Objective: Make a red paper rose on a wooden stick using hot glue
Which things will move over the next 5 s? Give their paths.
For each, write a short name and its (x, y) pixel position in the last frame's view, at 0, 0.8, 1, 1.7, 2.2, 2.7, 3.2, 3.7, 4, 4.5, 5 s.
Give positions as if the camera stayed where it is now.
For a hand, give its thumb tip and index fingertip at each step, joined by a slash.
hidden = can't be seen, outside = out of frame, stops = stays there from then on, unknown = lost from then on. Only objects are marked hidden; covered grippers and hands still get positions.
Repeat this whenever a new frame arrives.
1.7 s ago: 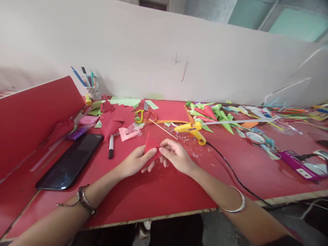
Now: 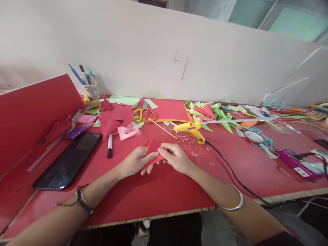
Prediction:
small folded red paper petal: (153, 150) (151, 152) (152, 150) (151, 142) (151, 147) (152, 150) (153, 151) (150, 158) (150, 156) (152, 150) (152, 151)
left hand: (159, 154)/(156, 168) (155, 146)/(155, 165) (154, 144)/(153, 163) (156, 148)/(149, 160) (151, 142)/(150, 161) (148, 141)/(149, 159) (157, 149)/(149, 162) (157, 149)/(145, 161) (152, 141)/(145, 156) (152, 144)/(145, 158) (153, 152)/(158, 164)
right hand: (158, 149)/(164, 159) (158, 151)/(159, 159) (157, 152)/(159, 160) (161, 148)/(158, 148) (159, 155)/(155, 144) (160, 149)/(160, 151) (160, 148)/(160, 149) (157, 154)/(165, 164) (157, 157)/(154, 149) (160, 152)/(156, 154) (160, 150)/(162, 150)

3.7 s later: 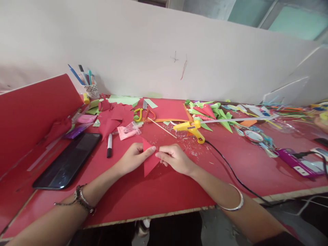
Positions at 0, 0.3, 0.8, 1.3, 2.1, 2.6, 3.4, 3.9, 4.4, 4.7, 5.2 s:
small folded red paper petal: (150, 157) (150, 155) (151, 149) (152, 150) (151, 146) (152, 148) (150, 146) (147, 148) (148, 148) (150, 146) (147, 144)
left hand: (156, 148)/(145, 160) (151, 140)/(145, 156) (151, 143)/(145, 157) (153, 152)/(158, 163) (158, 151)/(150, 170) (158, 154)/(147, 174) (157, 150)/(148, 163) (156, 154)/(148, 172) (158, 153)/(155, 166) (158, 152)/(146, 169) (154, 149)/(150, 160)
right hand: (157, 153)/(165, 164) (157, 156)/(153, 149) (159, 151)/(156, 153) (159, 149)/(161, 150) (159, 147)/(160, 151) (160, 146)/(164, 159) (160, 146)/(160, 159) (157, 154)/(162, 162) (159, 149)/(160, 163) stops

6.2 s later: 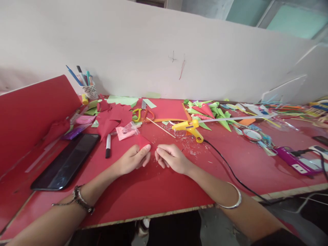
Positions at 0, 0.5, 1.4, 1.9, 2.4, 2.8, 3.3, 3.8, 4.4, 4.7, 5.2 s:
red paper sheet: (125, 145) (125, 145) (128, 162) (125, 179) (77, 141) (159, 182) (167, 190) (166, 188) (169, 180) (172, 178) (171, 174)
small plastic bag with pink contents: (127, 131) (127, 131) (133, 140) (138, 151) (133, 149) stops
left hand: (151, 146)/(145, 166) (155, 154)/(151, 168) (127, 213)/(133, 178) (114, 206)/(130, 193) (56, 165)/(63, 146) (133, 180)/(142, 166) (158, 198)/(166, 173) (158, 195)/(165, 167) (162, 183)/(167, 157) (172, 184)/(171, 159) (176, 185)/(170, 159)
right hand: (157, 150)/(159, 162) (159, 144)/(159, 154) (158, 145)/(153, 150) (154, 161)/(145, 161) (155, 154)/(150, 141) (161, 160)/(153, 144) (192, 184)/(184, 187) (184, 185)/(183, 189) (187, 172)/(192, 179) (180, 168)/(185, 173) (176, 165)/(179, 168)

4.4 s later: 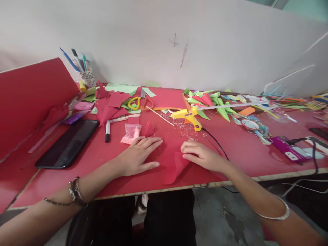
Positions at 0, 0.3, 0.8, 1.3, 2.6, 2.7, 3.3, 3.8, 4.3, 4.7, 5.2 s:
red paper sheet: (165, 161) (168, 160) (167, 156) (167, 158) (168, 159) (168, 159) (170, 161) stops
left hand: (159, 164)/(164, 142) (168, 165)/(168, 144) (172, 167)/(167, 145) (172, 170)/(167, 144) (171, 174)/(169, 142) (170, 174)/(169, 143) (167, 177)/(173, 160) (155, 170)/(172, 169) (154, 169)/(172, 174) (152, 170)/(172, 175) (148, 181)/(167, 182)
right hand: (183, 155)/(187, 161) (176, 152)/(181, 157) (173, 149)/(176, 153) (173, 148)/(176, 152) (173, 146)/(176, 150) stops

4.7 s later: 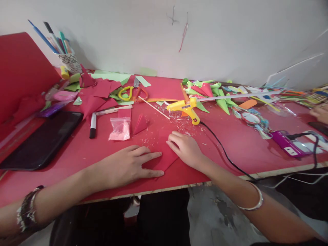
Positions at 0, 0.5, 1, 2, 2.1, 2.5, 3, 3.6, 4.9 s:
red paper sheet: (165, 159) (164, 159) (164, 159) (167, 155) (167, 155) (167, 158) (171, 158) (167, 170) (158, 167)
left hand: (143, 170)/(165, 175) (138, 182)/(159, 183) (160, 166)/(167, 155) (154, 179)/(168, 154) (154, 179)/(167, 154) (154, 180)/(168, 154) (153, 180)/(168, 154) (168, 187)/(173, 154) (148, 189)/(152, 175)
right hand: (168, 141)/(172, 147) (168, 141)/(172, 147) (168, 142)/(172, 147) (172, 184)/(159, 178) (172, 184)/(158, 178) (181, 178)/(171, 168) (197, 156)/(188, 148) (179, 155)/(171, 152) (168, 180)/(160, 174)

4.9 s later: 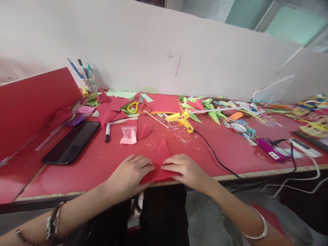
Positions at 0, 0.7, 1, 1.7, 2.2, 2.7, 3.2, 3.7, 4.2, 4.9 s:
red paper sheet: (159, 164) (156, 159) (157, 162) (157, 158) (160, 156) (155, 159) (152, 159) (157, 158) (152, 161) (158, 165)
left hand: (152, 181)/(155, 171) (149, 168)/(147, 169) (147, 173)/(145, 173) (145, 162)/(141, 161) (146, 170)/(161, 168) (126, 176)/(146, 172) (125, 177)/(145, 173) (119, 176)/(143, 174) (129, 183)/(148, 176) (148, 164)/(157, 158)
right hand: (168, 175)/(161, 170) (161, 165)/(163, 163) (167, 170)/(164, 169) (164, 161)/(171, 165) (164, 161)/(171, 166) (166, 161)/(164, 146) (163, 170)/(153, 169) (186, 170)/(172, 166) (162, 167)/(153, 155) (167, 155)/(162, 162)

